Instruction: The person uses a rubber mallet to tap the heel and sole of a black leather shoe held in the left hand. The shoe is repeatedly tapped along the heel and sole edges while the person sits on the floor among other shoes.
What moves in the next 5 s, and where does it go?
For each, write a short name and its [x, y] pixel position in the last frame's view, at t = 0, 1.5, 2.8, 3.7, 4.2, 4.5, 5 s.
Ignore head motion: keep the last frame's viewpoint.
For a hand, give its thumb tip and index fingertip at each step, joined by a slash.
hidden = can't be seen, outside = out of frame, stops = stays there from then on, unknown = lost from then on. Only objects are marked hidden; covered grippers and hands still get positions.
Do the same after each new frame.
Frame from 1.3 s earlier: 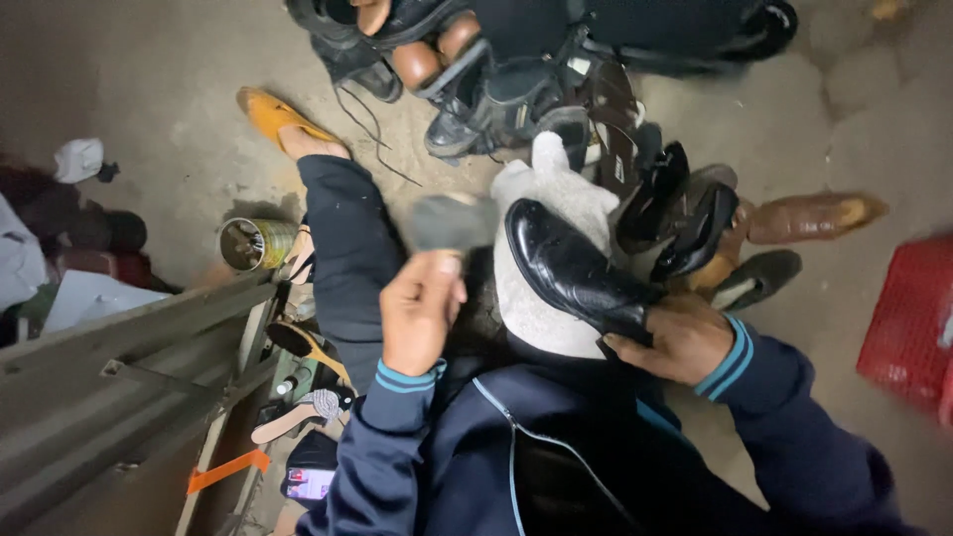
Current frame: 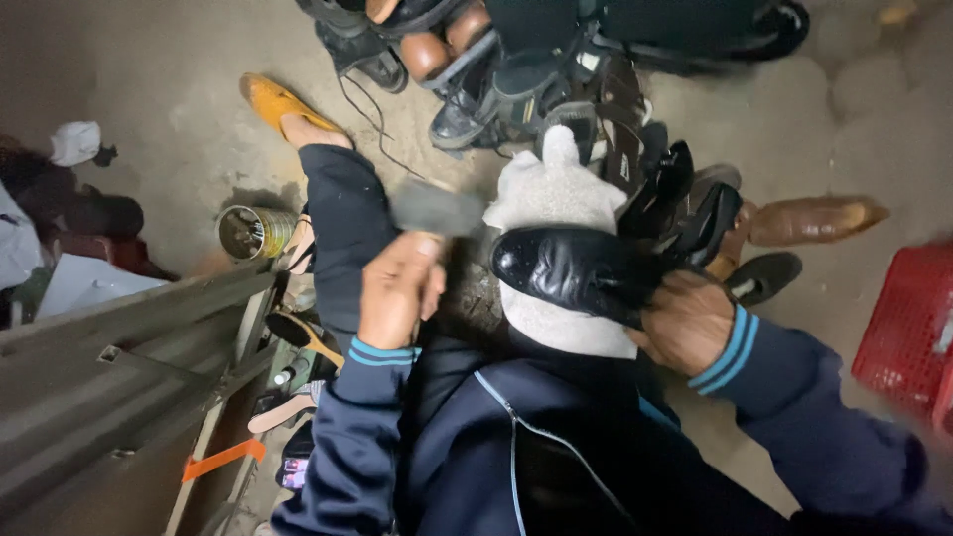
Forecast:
rubber mallet with wooden handle: [435, 214] [470, 269] [444, 268] [418, 259] [466, 271] [465, 277] [516, 285]
black leather dress shoe: [581, 272] [576, 272] [572, 278] [610, 295] [605, 296] [574, 278] [561, 274]
left hand: [431, 247]/[445, 265] [465, 303]/[453, 266] [440, 303]/[443, 280] [432, 291]/[446, 315] [458, 302]/[464, 292] [464, 309]/[459, 339] [502, 313]/[498, 281]
right hand: [620, 338]/[656, 338] [647, 306]/[644, 286] [643, 280]/[621, 256] [561, 316]/[565, 278] [521, 339]/[534, 283] [513, 306]/[511, 267] [518, 307]/[531, 263]

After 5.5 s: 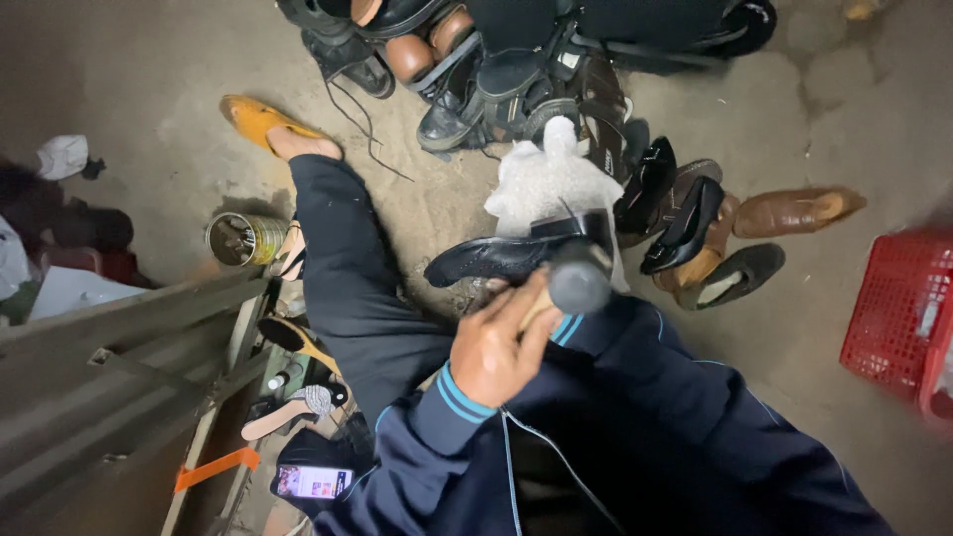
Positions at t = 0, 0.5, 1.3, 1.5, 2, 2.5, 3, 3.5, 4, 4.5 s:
rubber mallet with wooden handle: [575, 283] [563, 279] [495, 266] [480, 257] [463, 256] [454, 260] [454, 262] [454, 275] [502, 306] [529, 295]
black leather dress shoe: [521, 256] [525, 255] [587, 278] [590, 275] [590, 268] [588, 261] [585, 266] [581, 255] [583, 274] [588, 272]
left hand: [561, 314]/[548, 273] [540, 312]/[533, 268] [489, 299]/[479, 266] [477, 297]/[467, 267] [465, 296]/[468, 289] [455, 296]/[459, 300] [452, 297]/[451, 320] [452, 313]/[453, 305] [492, 331]/[487, 298] [511, 325]/[505, 285]
right hand: [561, 278]/[572, 245] [530, 284]/[544, 245] [528, 284]/[534, 256] [541, 285]/[551, 254] [549, 282]/[560, 255] [544, 266]/[562, 246] [536, 278]/[559, 252] [571, 252]/[586, 265] [603, 232]/[598, 229] [605, 227]/[589, 227]

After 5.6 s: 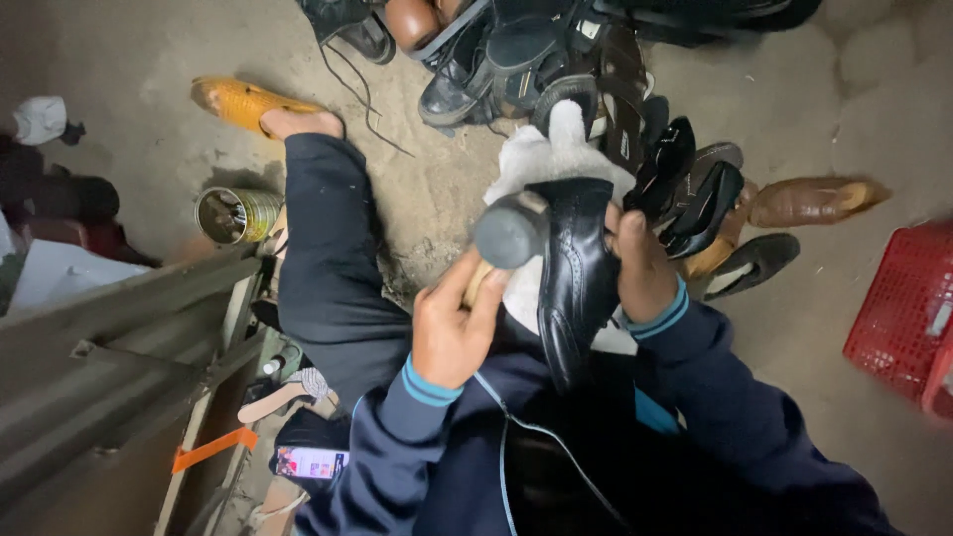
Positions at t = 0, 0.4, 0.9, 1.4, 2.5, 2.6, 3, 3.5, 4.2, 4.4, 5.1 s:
rubber mallet with wooden handle: [509, 235] [501, 226] [493, 231] [504, 257] [489, 244] [487, 243] [490, 246] [492, 245] [495, 248] [481, 237] [481, 227]
left hand: [502, 266]/[499, 281] [488, 265]/[486, 277] [482, 270]/[482, 243] [492, 287]/[492, 261] [483, 285]/[479, 258] [480, 284]/[478, 258] [483, 284]/[482, 258] [482, 283]/[485, 288] [487, 287]/[490, 272] [472, 281]/[473, 256] [480, 266]/[490, 287]
right hand: [623, 229]/[600, 192] [603, 250]/[611, 220] [597, 219]/[573, 181] [605, 230]/[571, 199] [595, 220]/[565, 194] [594, 219]/[566, 194] [572, 225]/[565, 197] [589, 224]/[570, 202] [563, 246]/[573, 203] [586, 222]/[588, 197] [572, 235]/[582, 217]

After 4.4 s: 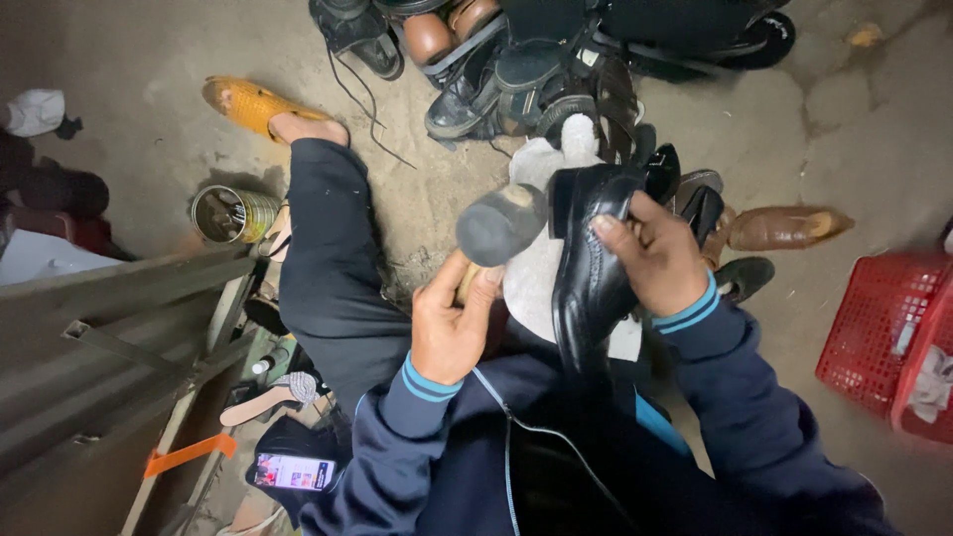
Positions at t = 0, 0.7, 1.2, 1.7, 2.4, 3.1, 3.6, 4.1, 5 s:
rubber mallet with wooden handle: [499, 229] [500, 220] [514, 227] [502, 220] [509, 226] [515, 230] [515, 231] stops
left hand: [488, 271]/[490, 247] [496, 256]/[504, 278] [505, 265]/[508, 272] [499, 258]/[503, 254] [503, 262]/[506, 261] [508, 267]/[510, 254] [506, 269]/[509, 271] [510, 266]/[512, 260] [511, 271]/[510, 250]
right hand: [595, 222]/[595, 203] [582, 233]/[590, 218] stops

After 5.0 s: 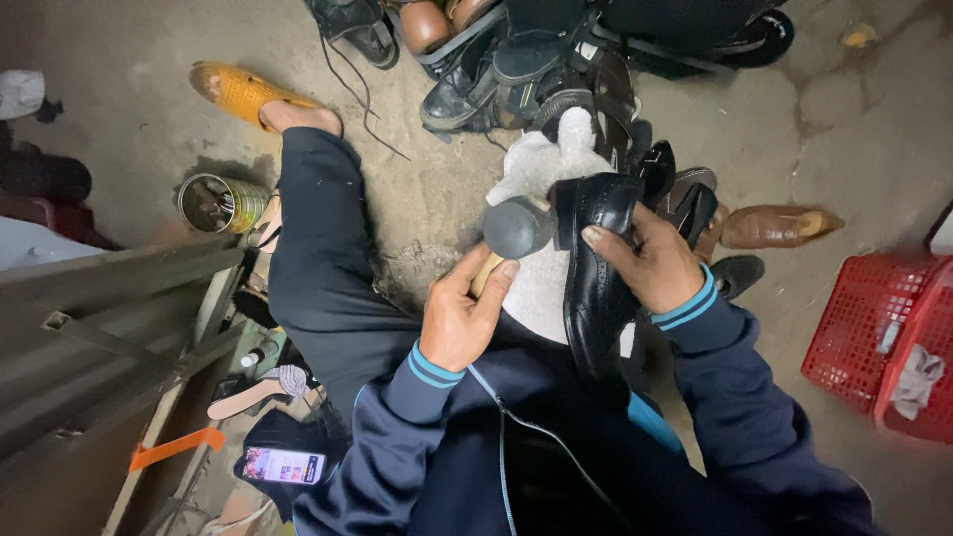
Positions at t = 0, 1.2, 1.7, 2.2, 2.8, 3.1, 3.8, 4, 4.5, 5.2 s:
left hand: [507, 267]/[506, 245] [501, 266]/[506, 271] [502, 270]/[505, 250] [507, 259]/[505, 276] [511, 257]/[514, 253] [512, 259]/[513, 247] [519, 265]/[517, 237] [518, 266]/[519, 240] [508, 259]/[512, 243] [511, 262]/[509, 244]

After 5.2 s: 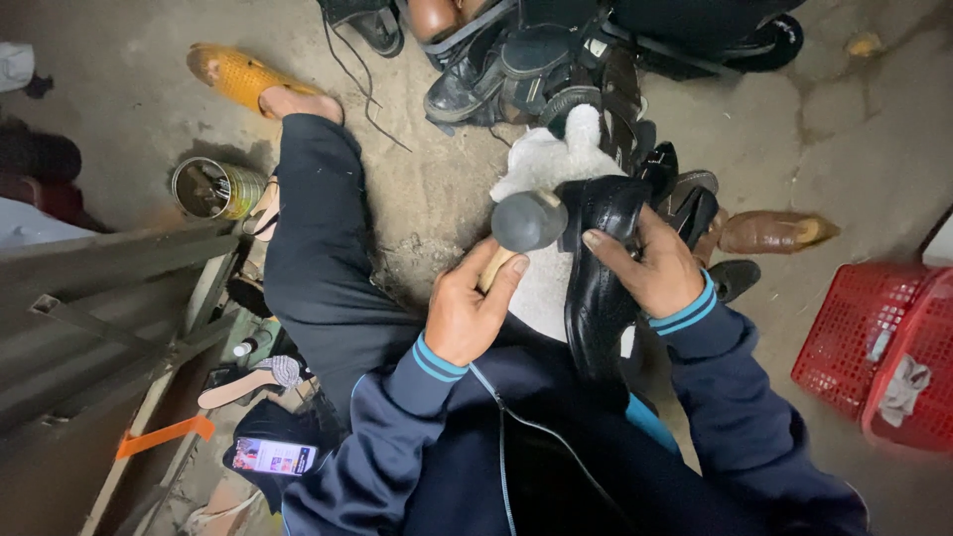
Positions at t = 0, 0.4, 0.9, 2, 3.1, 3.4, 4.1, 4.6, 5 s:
rubber mallet with wooden handle: [527, 225] [527, 228] [527, 229] [519, 226] [517, 224] [519, 224] [524, 220] [505, 209] [532, 227]
left hand: [516, 259]/[515, 240] [516, 261]/[516, 239] [515, 260]/[518, 240] [515, 258]/[516, 245] [510, 260]/[513, 251] [516, 260]/[519, 247] [511, 252]/[518, 256] [500, 249]/[506, 241] [521, 257]/[526, 237]
right hand: [588, 230]/[598, 215] [585, 234]/[599, 217] [586, 232]/[597, 212] [589, 232]/[601, 217] [589, 230]/[602, 214] [589, 231]/[600, 214] [581, 241]/[601, 212] [578, 244]/[601, 210] [572, 246]/[597, 209]

